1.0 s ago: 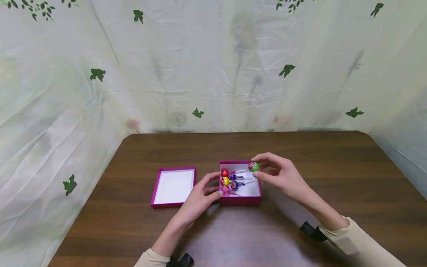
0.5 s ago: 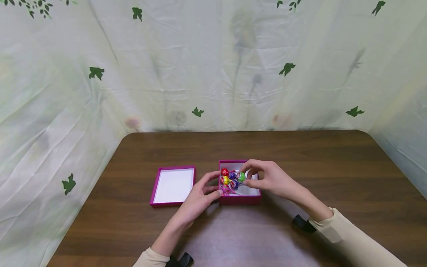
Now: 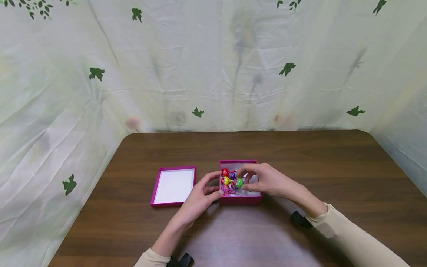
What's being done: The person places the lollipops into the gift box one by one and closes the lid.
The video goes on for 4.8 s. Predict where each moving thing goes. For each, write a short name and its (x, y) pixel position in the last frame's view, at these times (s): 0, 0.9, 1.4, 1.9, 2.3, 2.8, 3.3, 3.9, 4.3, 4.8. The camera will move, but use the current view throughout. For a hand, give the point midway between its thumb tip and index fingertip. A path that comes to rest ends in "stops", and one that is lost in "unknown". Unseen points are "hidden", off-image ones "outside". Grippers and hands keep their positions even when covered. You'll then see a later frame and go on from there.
green lollipop: (240, 182) (236, 191) stops
left hand: (216, 181) (216, 182) (216, 181) (216, 181) (216, 181) (199, 183) (157, 182) (151, 183) (149, 186) (141, 185)
right hand: (234, 184) (232, 190) (232, 190) (232, 185) (240, 182) (219, 189) (184, 193) (184, 186) (179, 192) (176, 190)

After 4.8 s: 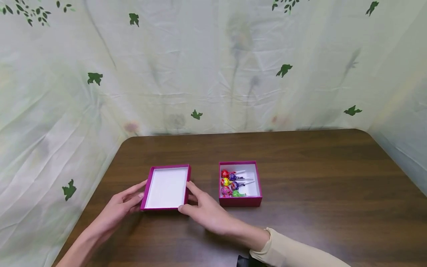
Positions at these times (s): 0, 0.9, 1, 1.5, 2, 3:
pink gift box lid: (166, 188) (191, 177) (196, 175) (220, 162) (237, 163) (239, 175)
left hand: (141, 188) (161, 177) (166, 175) (192, 166) (206, 161) (214, 172)
right hand: (176, 192) (208, 177) (214, 175) (237, 160) (253, 155) (251, 168)

